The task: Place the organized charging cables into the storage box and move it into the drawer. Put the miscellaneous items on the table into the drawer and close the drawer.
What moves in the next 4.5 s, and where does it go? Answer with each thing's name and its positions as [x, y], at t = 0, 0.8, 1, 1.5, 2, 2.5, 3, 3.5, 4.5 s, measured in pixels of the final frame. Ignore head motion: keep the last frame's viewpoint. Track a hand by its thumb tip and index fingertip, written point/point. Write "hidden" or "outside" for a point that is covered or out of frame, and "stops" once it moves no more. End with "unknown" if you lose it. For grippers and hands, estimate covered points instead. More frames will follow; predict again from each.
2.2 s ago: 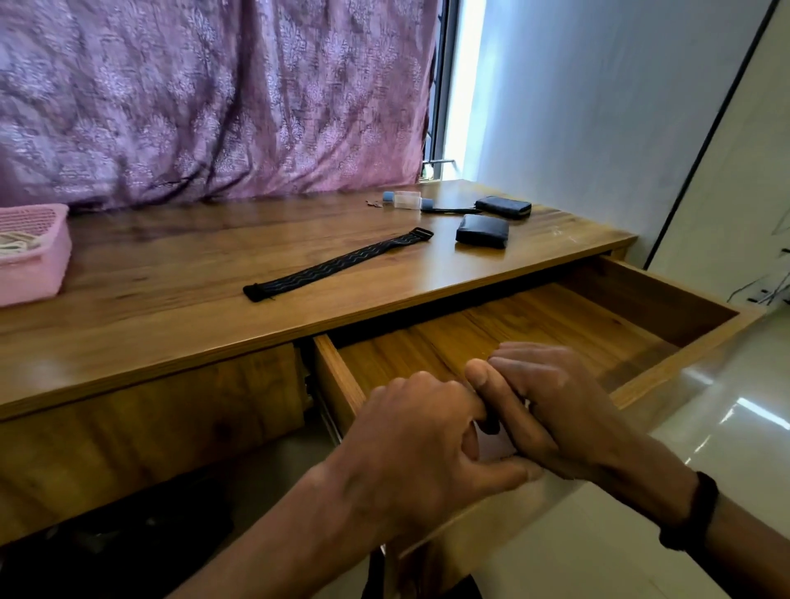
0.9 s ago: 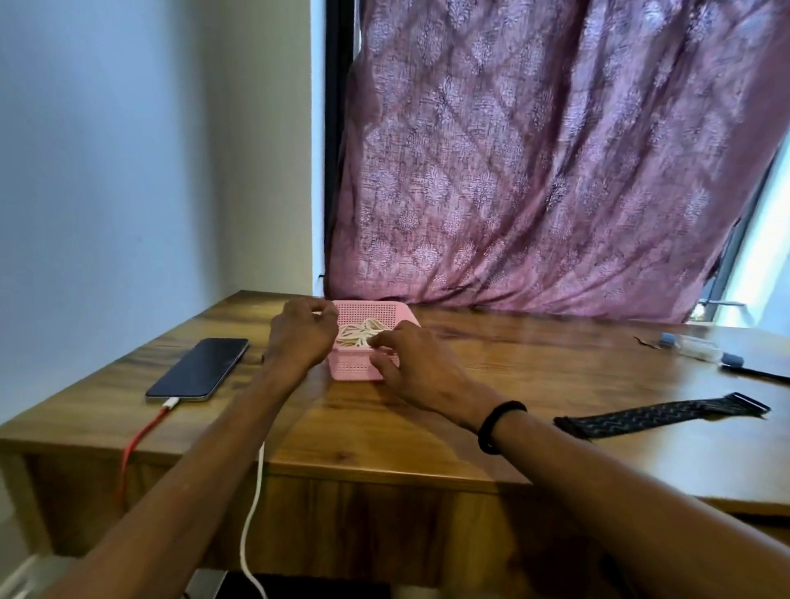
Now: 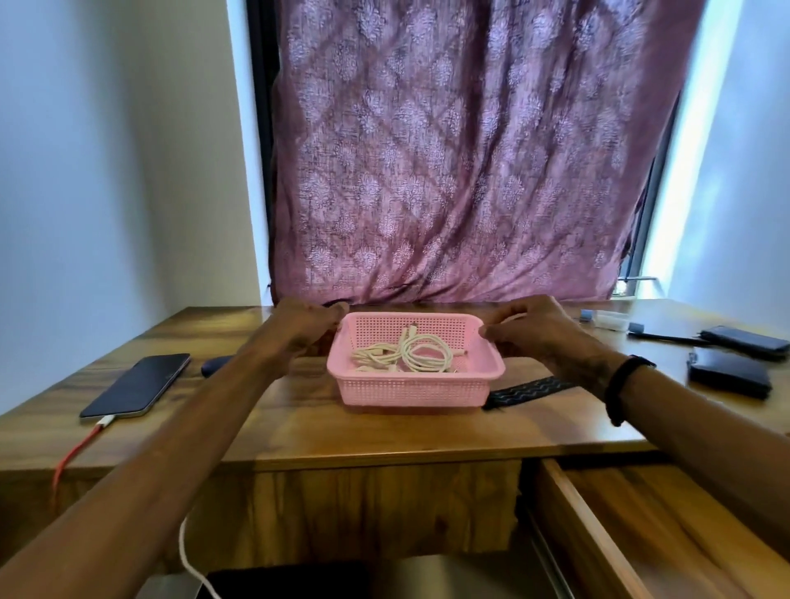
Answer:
pink basket with coiled cables: [415, 359] [737, 522] [706, 546] outside outside [668, 549] stops
plain black wallet: [729, 372] [729, 372] [729, 372] [729, 372] [729, 372] [729, 372] [750, 373] [768, 391] outside
gray patterned zip wallet: [746, 341] [746, 341] [746, 341] [746, 341] [746, 341] [746, 341] [737, 339] outside outside
left hand: [350, 308]/[345, 328] [650, 413]/[656, 412] [664, 426]/[669, 425] [698, 481]/[699, 486] [682, 482]/[689, 484] [742, 361]/[683, 392] [766, 365]/[711, 350] [777, 366]/[748, 356] outside
right hand: [484, 338]/[488, 333] outside outside outside outside [789, 361]/[786, 367] [742, 347]/[764, 343] outside outside

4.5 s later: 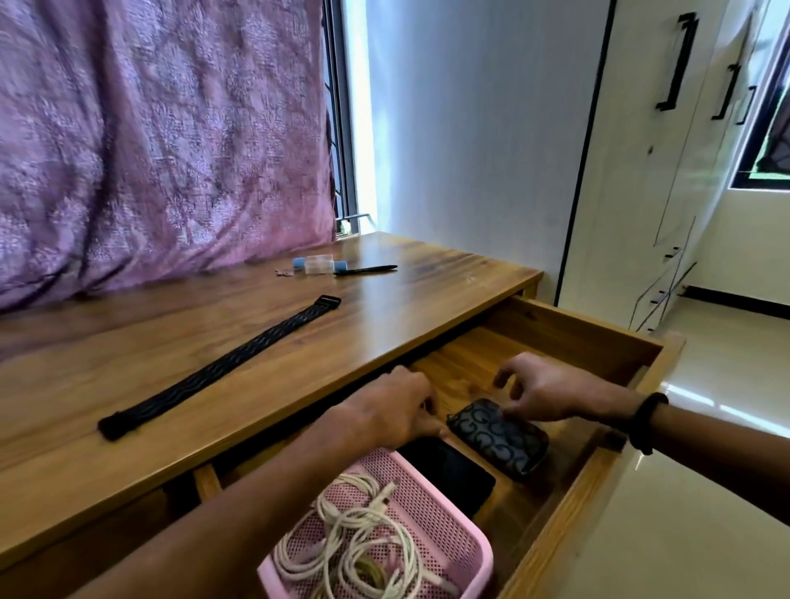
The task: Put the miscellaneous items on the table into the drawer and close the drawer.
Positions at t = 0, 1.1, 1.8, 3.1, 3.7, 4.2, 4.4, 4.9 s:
small silver keys: [284, 273] hidden [412, 293] [534, 413] stops
black pen: [367, 269] [358, 272] [456, 304] [565, 402] stops
small clear bottle with blue cap: [312, 262] [312, 262] [312, 262] [312, 262] [312, 262] [319, 260] [318, 266] [372, 295]
small clear bottle with blue cap: [325, 268] [325, 268] [325, 268] [325, 268] [325, 268] [349, 247] [355, 248] [388, 277]
left hand: [451, 427]/[437, 415] [290, 270]/[289, 271] [417, 288]/[409, 285] [368, 270]/[364, 266] [300, 263]/[300, 237] [320, 269]/[314, 255] [319, 273]/[314, 260] [378, 300]/[369, 288]
right hand: [495, 412]/[490, 383] [388, 275]/[378, 274] [490, 316]/[481, 313] [429, 280]/[431, 277] [340, 270]/[336, 250] [352, 256]/[356, 254] [358, 256]/[361, 254] [392, 281]/[395, 282]

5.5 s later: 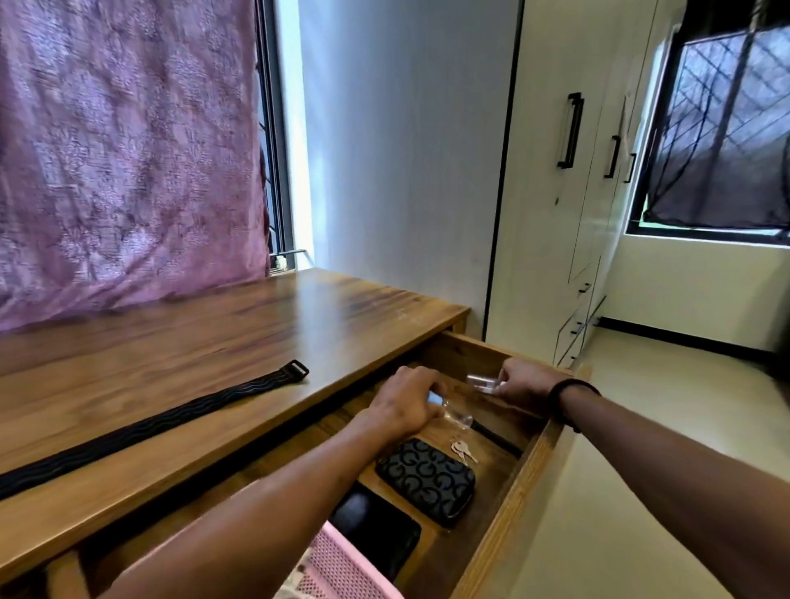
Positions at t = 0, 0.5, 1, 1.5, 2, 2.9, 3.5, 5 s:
small clear bottle with blue cap: [449, 410] [419, 425] stops
small clear bottle with blue cap: [485, 384] [504, 411] stops
black patterned strap with buckle: [154, 424] [154, 424] outside outside outside outside outside outside
left hand: [445, 408]/[444, 394] [410, 378]/[407, 370] [189, 387]/[183, 385] outside outside outside outside outside
right hand: [490, 391]/[497, 390] [453, 364]/[456, 361] [215, 397]/[196, 388] outside outside outside outside outside

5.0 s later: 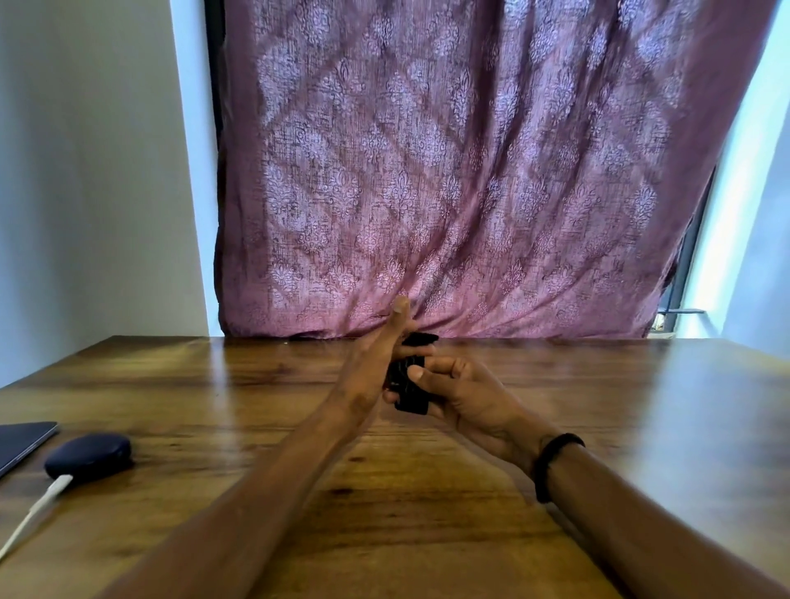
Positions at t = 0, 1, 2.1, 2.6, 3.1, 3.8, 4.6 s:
black patterned strap with buckle: [412, 374] [448, 354] [463, 387] outside outside hidden hidden
left hand: [403, 303]/[428, 326] [447, 373]/[458, 399] [462, 375]/[460, 360] outside outside unknown
right hand: [410, 373]/[393, 372] [453, 352]/[446, 334] [473, 388]/[483, 383] outside outside unknown

